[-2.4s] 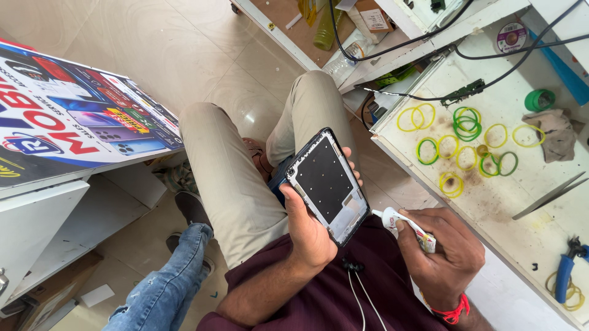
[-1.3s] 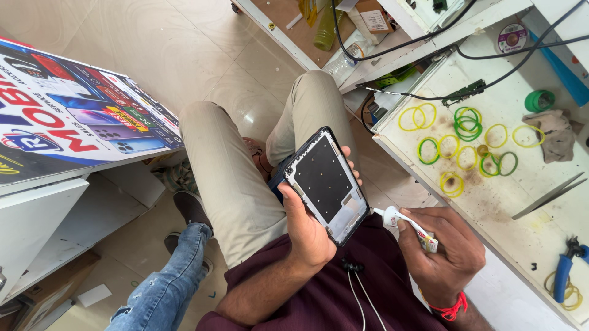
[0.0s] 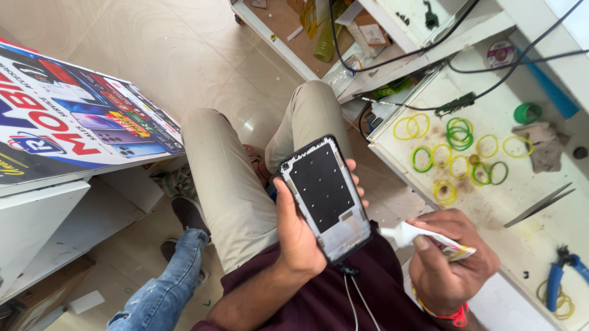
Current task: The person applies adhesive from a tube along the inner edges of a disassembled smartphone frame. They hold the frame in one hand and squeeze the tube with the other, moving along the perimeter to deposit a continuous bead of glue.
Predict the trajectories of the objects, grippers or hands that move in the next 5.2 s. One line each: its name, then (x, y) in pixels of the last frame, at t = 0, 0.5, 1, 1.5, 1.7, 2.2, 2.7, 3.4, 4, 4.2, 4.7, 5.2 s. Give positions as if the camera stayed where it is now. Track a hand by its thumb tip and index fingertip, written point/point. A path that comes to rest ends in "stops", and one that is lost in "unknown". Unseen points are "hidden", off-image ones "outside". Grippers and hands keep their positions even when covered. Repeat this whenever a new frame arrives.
black smartphone frame: (326, 199) (341, 225) (338, 221) (342, 212) (343, 211) (342, 210) (341, 210) (337, 209) (336, 206) stops
white glue tube: (427, 239) (476, 214) (451, 195) (444, 194) (440, 190) (433, 193) (430, 195) (422, 201) (423, 204) (422, 204) (421, 206) (418, 209)
left hand: (272, 179)/(339, 158) (286, 197)/(365, 183) (287, 180)/(364, 176) (293, 176)/(366, 171) (296, 176)/(367, 171) (296, 177)/(366, 169) (297, 177)/(366, 169) (293, 179)/(361, 171) (288, 178)/(357, 165) (288, 177)/(358, 165) (289, 175)/(355, 163) (289, 173)/(362, 164)
right hand: (418, 236)/(419, 223) (476, 229)/(462, 208) (457, 197)/(437, 189) (436, 190)/(429, 186) (429, 185)/(425, 180) (417, 182)/(417, 175) (412, 182)/(412, 177) (402, 189)/(404, 183) (401, 191)/(403, 186) (402, 193)/(403, 187) (399, 196)/(403, 191) (394, 197)/(398, 190)

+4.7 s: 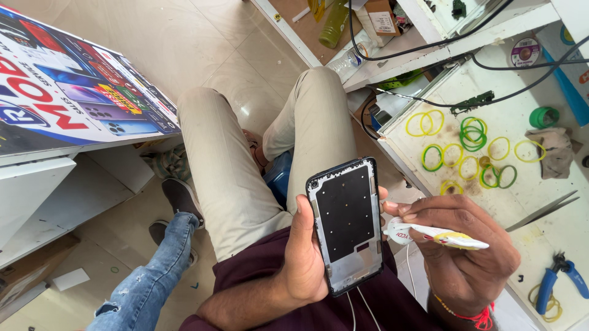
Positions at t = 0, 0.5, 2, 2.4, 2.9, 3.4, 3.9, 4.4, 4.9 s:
black smartphone frame: (345, 226) (345, 225) (343, 218) (344, 216) (345, 212) stops
white glue tube: (435, 235) (432, 239) (427, 240) (428, 242) (431, 242) (430, 245) (429, 249) (432, 245) (436, 235)
left hand: (297, 195)/(365, 182) (298, 193)/(373, 185) (292, 189)/(364, 175) (289, 186)/(373, 177) (292, 182)/(369, 170) (292, 181)/(374, 171) (294, 180)/(376, 172) (297, 182)/(372, 169) (299, 179)/(372, 166)
right hand: (412, 224)/(415, 217) (407, 224)/(411, 216) (405, 232)/(404, 223) (404, 233)/(402, 223) (409, 236)/(407, 226) (411, 241)/(407, 230) (413, 247)/(405, 233) (413, 239)/(407, 228) (415, 228)/(412, 219)

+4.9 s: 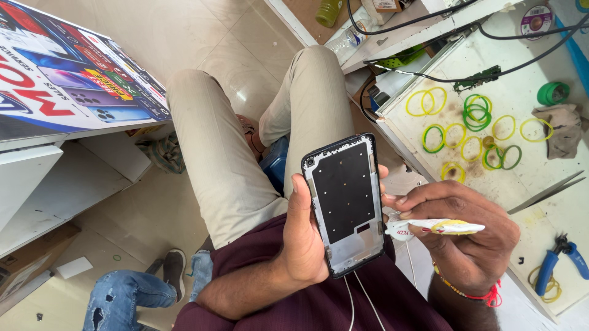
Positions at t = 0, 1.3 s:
white glue tube: (433, 227) (443, 217)
right hand: (411, 220)/(409, 212) (428, 206)/(418, 204)

